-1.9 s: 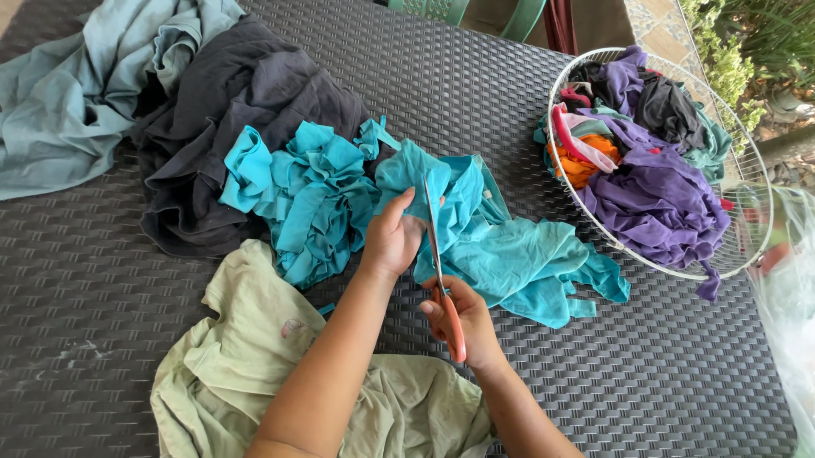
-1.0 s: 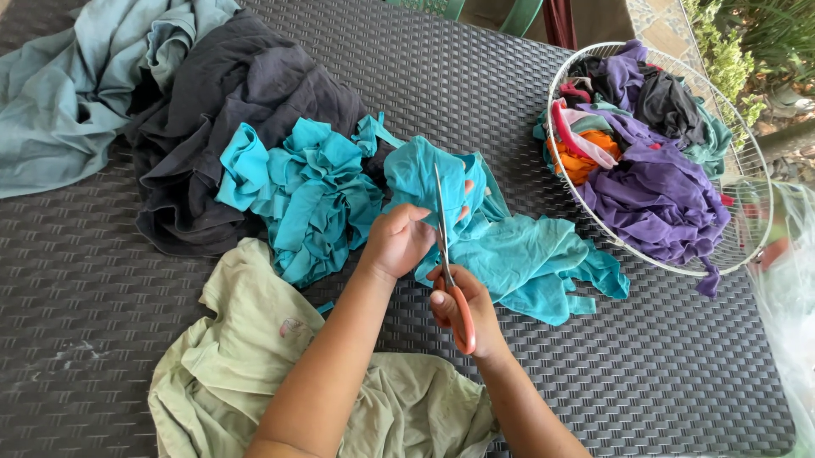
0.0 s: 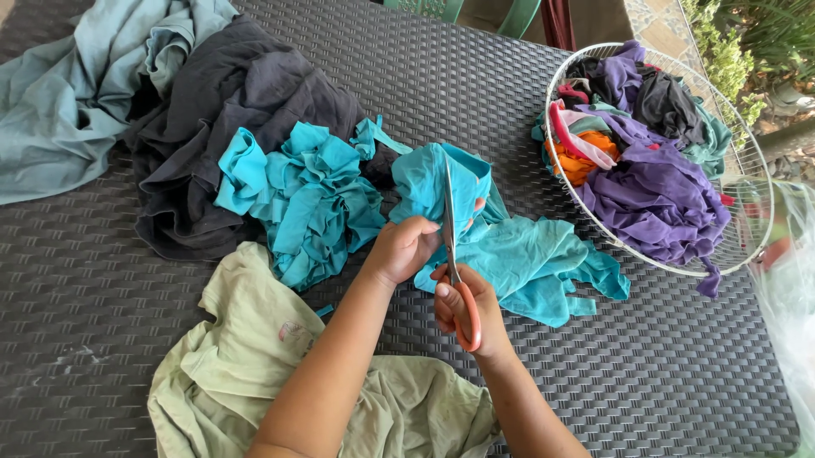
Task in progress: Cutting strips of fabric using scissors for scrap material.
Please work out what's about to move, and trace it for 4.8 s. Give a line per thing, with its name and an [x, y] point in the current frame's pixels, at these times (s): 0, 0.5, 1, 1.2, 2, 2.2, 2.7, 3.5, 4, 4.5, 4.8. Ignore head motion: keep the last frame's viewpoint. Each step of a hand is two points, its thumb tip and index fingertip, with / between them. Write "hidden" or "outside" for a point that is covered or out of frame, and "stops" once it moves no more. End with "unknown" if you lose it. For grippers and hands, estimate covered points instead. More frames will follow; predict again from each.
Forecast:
orange-handled scissors: [453, 268] [462, 263] [471, 251] [474, 250] [449, 258] [480, 248] [509, 242] [475, 265] [517, 249] [506, 247] [514, 247]
large turquoise garment: [484, 235] [485, 236] [489, 236] [492, 238] [510, 229] stops
small turquoise fabric strip: hidden hidden hidden hidden [420, 215] [411, 215] [442, 239] [455, 262] [444, 251] [285, 185] hidden
left hand: [431, 225]/[468, 199] [435, 227]/[460, 216] [436, 237]/[440, 251] [443, 239]/[448, 255] [417, 210]/[417, 162] [398, 196]/[398, 156] [398, 194]/[429, 197] [468, 294]/[465, 276] [457, 253]/[460, 258] [311, 174]/[322, 180] [412, 200]/[384, 216]
right hand: [440, 284]/[433, 277] [450, 275]/[440, 270] [464, 262]/[450, 263] [462, 260]/[453, 262] [423, 282]/[439, 246] [445, 275]/[458, 245] [490, 277]/[486, 248] [473, 293]/[475, 261] [478, 267]/[499, 243] stops

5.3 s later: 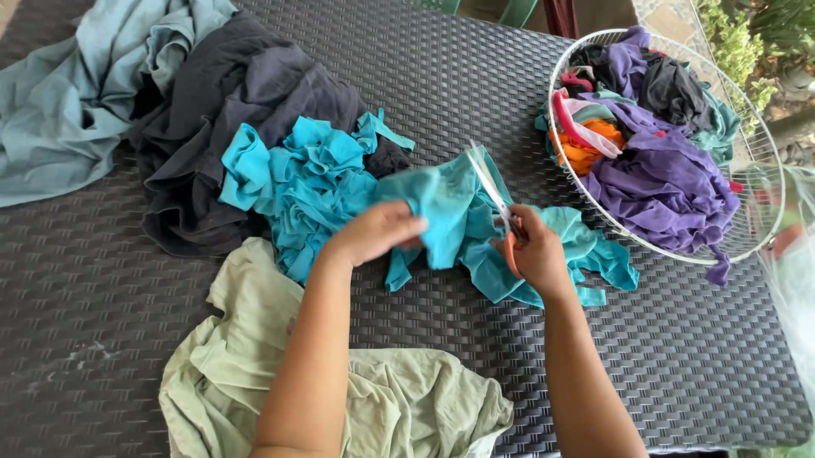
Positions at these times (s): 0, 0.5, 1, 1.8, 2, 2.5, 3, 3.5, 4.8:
orange-handled scissors: [506, 219] [506, 232] [520, 232] [542, 212] [517, 212] [552, 206] [558, 207] [527, 197] [563, 199]
large turquoise garment: [469, 219] [452, 219] [447, 212] [426, 226] [408, 226] [426, 221] [430, 199] [427, 223] [455, 211]
left hand: [423, 222]/[425, 228] [391, 180]/[402, 177] [479, 221]/[474, 206] [462, 241]/[460, 221] [448, 245]/[448, 225] [445, 224]/[448, 206] [444, 223]/[455, 216] [470, 274]/[467, 253] [470, 222]/[479, 228]
right hand: [493, 240]/[509, 211] [494, 260]/[496, 231] [516, 248]/[527, 233] [520, 234]/[518, 212] [512, 221]/[494, 223] [520, 214]/[532, 203] [521, 217]/[539, 198] [497, 218]/[516, 188] [541, 225]/[544, 201]

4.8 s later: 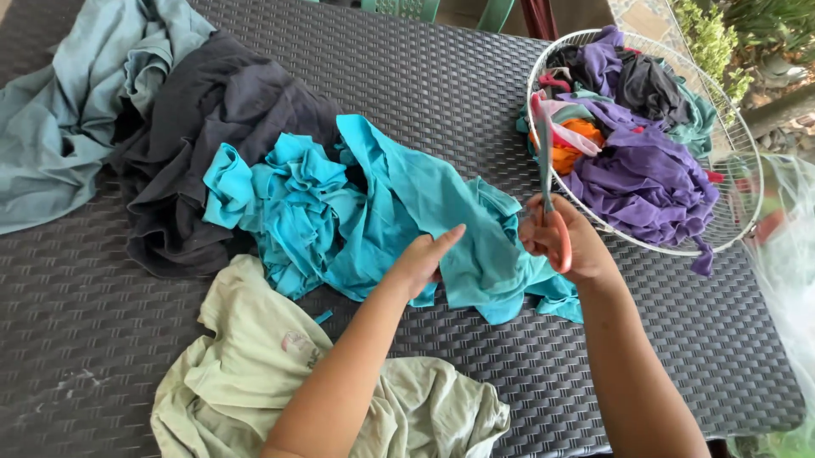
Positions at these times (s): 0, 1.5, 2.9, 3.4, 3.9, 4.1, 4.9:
orange-handled scissors: [548, 204] [562, 204] [562, 295] [542, 303] [529, 295] stops
large turquoise garment: [439, 219] [450, 231] [444, 231] stops
left hand: [458, 229]/[468, 234] [422, 211]/[439, 235] [453, 259]/[458, 218] [453, 269]/[454, 216] [457, 281]/[459, 219] [456, 277]/[460, 224] [447, 271]/[454, 224]
right hand: [527, 229]/[530, 206] [535, 224]/[554, 200] [568, 340]/[551, 291] [552, 344]/[533, 309] [537, 334]/[520, 301] [538, 332]/[522, 300] [541, 328]/[527, 298]

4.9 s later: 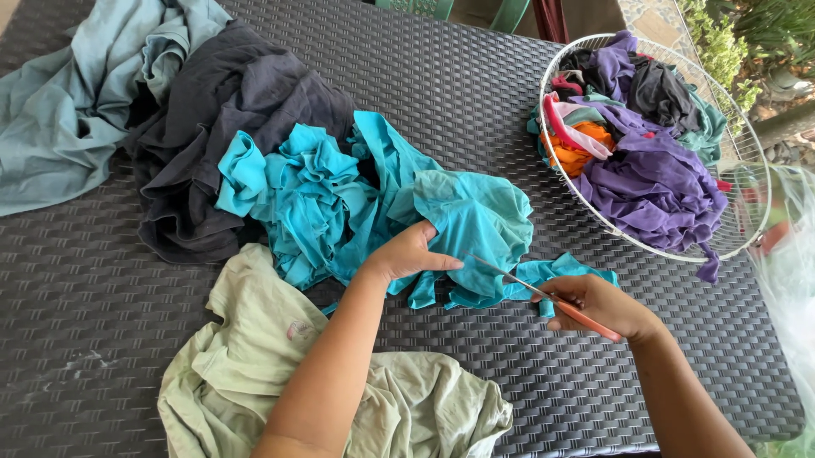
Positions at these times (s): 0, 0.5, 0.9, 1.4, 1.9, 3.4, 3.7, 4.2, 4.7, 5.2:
orange-handled scissors: [537, 291] [540, 291] [531, 285] [532, 287] [524, 284] [494, 280] [488, 279] [490, 279] [540, 247] [487, 209]
left hand: [458, 266]/[466, 219] [457, 268]/[467, 221] [459, 272]/[467, 222] [458, 272]/[467, 220] [460, 277]/[472, 225] [466, 286]/[476, 246] [465, 286]/[474, 247] [463, 293]/[475, 256] [457, 239]/[466, 222] [452, 243]/[461, 229]
right hand: [548, 327]/[535, 297] [551, 327]/[540, 296] [536, 323]/[529, 294] [538, 321]/[528, 296] [528, 320]/[518, 293] [497, 315]/[495, 292] [489, 314]/[488, 291] [492, 317]/[485, 289] [527, 277]/[522, 250] [493, 226]/[499, 209]

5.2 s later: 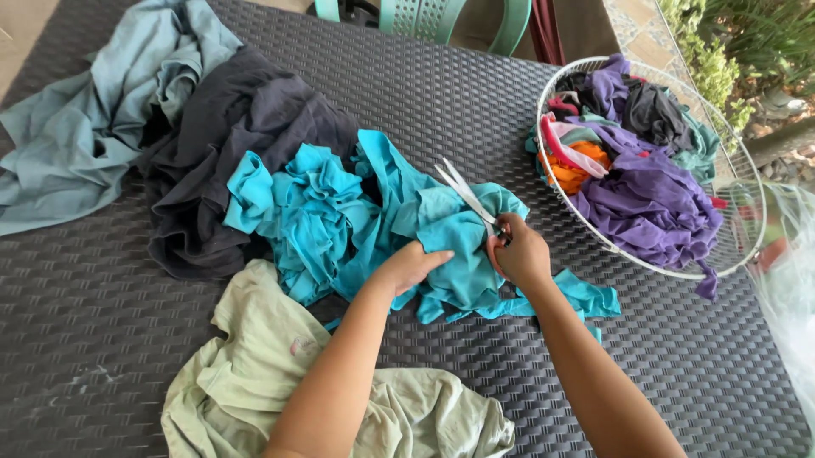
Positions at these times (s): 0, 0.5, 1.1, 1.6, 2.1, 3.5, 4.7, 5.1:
orange-handled scissors: [489, 221] [529, 280] [474, 209] [512, 339] [492, 328] [484, 321] stops
large turquoise garment: [448, 233] [455, 232] [436, 217] [451, 215] stops
left hand: [455, 255]/[464, 241] [459, 255]/[465, 237] [419, 221]/[434, 220] [444, 250]/[442, 210] [453, 260]/[454, 222] [454, 268]/[451, 216] [463, 286]/[466, 223] [462, 282]/[468, 224]
right hand: [495, 238]/[501, 221] [519, 304]/[518, 269] [465, 234]/[474, 205] [525, 365]/[498, 343] [505, 349]/[474, 337] [483, 341]/[465, 323] stops

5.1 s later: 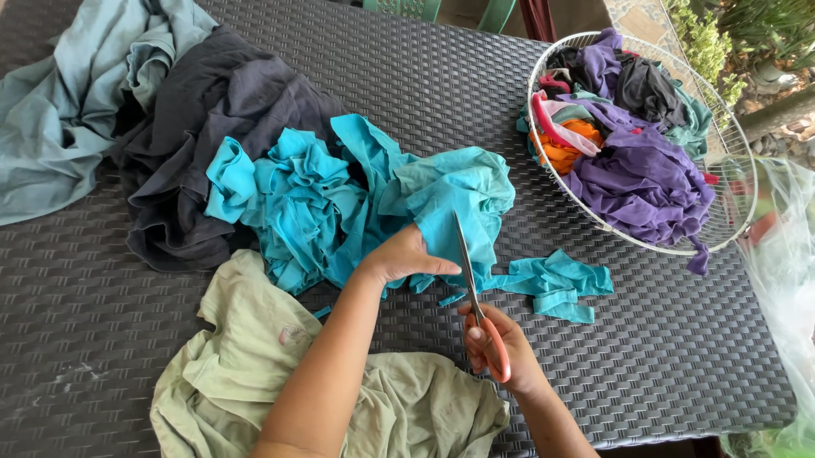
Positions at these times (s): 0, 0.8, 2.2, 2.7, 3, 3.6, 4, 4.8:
left hand: [453, 271]/[458, 211] [455, 264]/[461, 213] [447, 254]/[448, 211] [448, 264]/[448, 209] [447, 266]/[447, 210] [448, 249]/[448, 217] [451, 262]/[451, 213] [451, 251]/[452, 211]
right hand: [471, 329]/[460, 312] [474, 320]/[457, 303] [472, 319]/[458, 307] [471, 314]/[457, 298] [470, 312]/[457, 298] [465, 321]/[456, 306] [470, 320]/[454, 302] [473, 315]/[459, 306]

